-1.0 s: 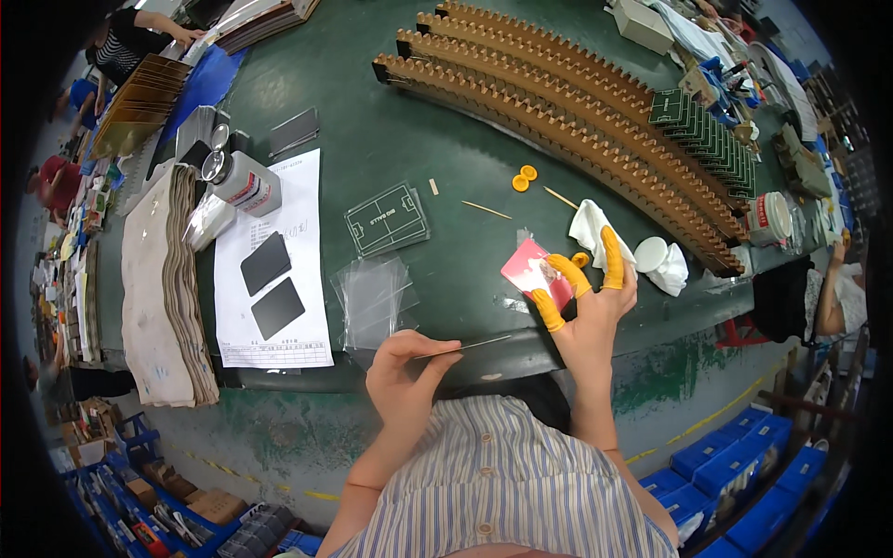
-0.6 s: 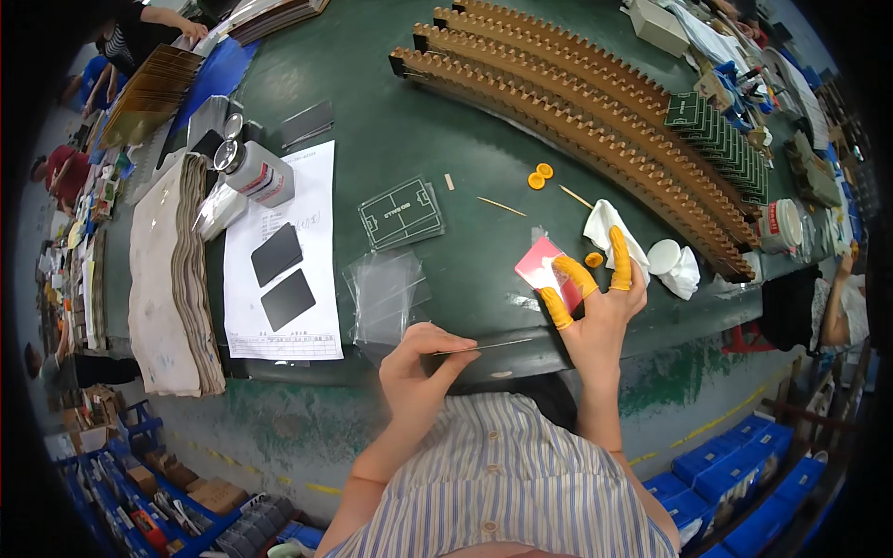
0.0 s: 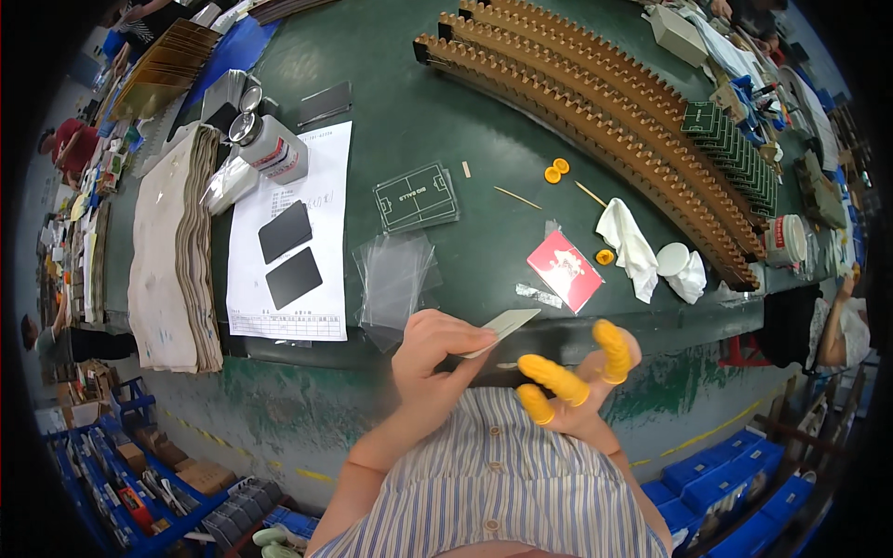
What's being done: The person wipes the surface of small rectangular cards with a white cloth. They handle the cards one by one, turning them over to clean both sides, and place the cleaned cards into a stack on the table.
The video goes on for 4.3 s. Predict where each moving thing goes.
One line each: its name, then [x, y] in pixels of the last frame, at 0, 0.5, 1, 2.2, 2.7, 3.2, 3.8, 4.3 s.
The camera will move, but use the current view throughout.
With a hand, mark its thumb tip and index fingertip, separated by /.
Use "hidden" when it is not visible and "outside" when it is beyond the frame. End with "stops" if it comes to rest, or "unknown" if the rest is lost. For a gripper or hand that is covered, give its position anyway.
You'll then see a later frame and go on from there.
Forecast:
right hand: [518, 382]/[524, 360] [491, 387]/[493, 362] [501, 378]/[503, 356] [521, 356]/[525, 335] unknown

